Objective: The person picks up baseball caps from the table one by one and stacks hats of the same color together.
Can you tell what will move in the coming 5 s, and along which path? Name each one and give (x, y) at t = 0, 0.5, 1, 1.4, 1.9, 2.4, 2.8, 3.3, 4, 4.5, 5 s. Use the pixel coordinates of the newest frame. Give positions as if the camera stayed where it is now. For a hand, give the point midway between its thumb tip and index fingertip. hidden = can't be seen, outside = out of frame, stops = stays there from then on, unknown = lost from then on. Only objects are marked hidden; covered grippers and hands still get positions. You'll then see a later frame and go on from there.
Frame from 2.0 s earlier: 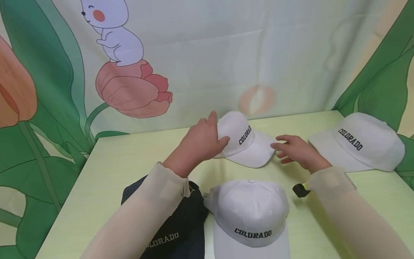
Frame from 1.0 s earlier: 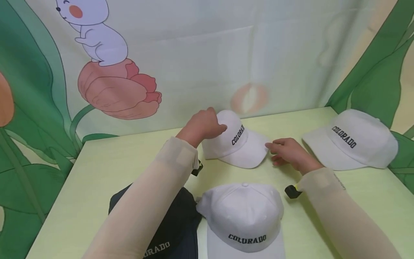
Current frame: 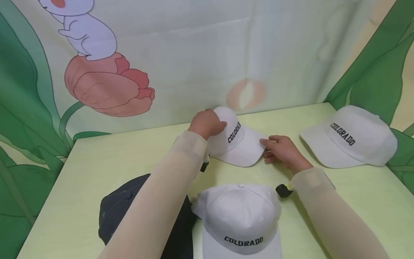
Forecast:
white COLORADO baseball cap: (233, 137) (234, 136) (234, 135) (235, 133) (232, 130) (231, 133) (231, 139) (230, 159) (233, 180) (241, 195) (245, 208)
left hand: (212, 122) (212, 118) (209, 116) (206, 115) (203, 112) (200, 108) (203, 108) (208, 117) (219, 130) (230, 142) (237, 154)
right hand: (254, 137) (252, 138) (253, 138) (253, 135) (254, 132) (257, 139) (259, 152) (259, 178) (259, 216) (255, 240) (251, 254)

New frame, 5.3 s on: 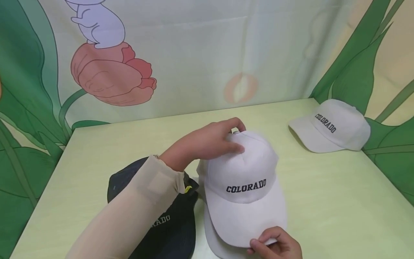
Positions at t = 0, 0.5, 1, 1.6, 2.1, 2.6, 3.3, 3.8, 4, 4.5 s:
white COLORADO baseball cap: (243, 186) (240, 195) (236, 192) (236, 191) (237, 193) (236, 196) (239, 199) stops
left hand: (235, 141) (231, 151) (224, 150) unknown
right hand: (245, 229) (241, 232) (241, 226) (243, 225) (245, 234) (255, 229) (271, 188) (282, 165) (286, 159) (301, 139)

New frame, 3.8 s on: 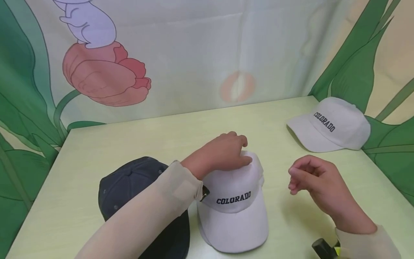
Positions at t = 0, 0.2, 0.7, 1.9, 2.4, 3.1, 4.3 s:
left hand: (237, 150) (241, 149) (250, 152) (260, 149) (267, 147) (270, 148) (261, 140)
right hand: (278, 167) (282, 160) (297, 140) (317, 116) (320, 109) (329, 104) (333, 104)

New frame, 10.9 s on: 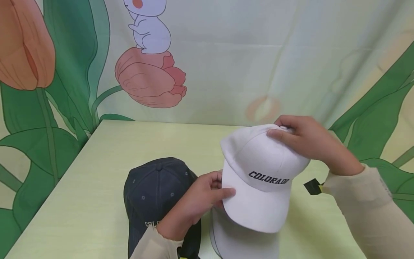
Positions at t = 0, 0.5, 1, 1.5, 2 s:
white COLORADO baseball cap: (264, 176) (260, 187) (257, 196) (250, 207) hidden
left hand: (227, 181) (226, 192) (225, 200) (221, 212) unknown
right hand: (259, 134) (253, 143) (248, 153) (238, 164) unknown

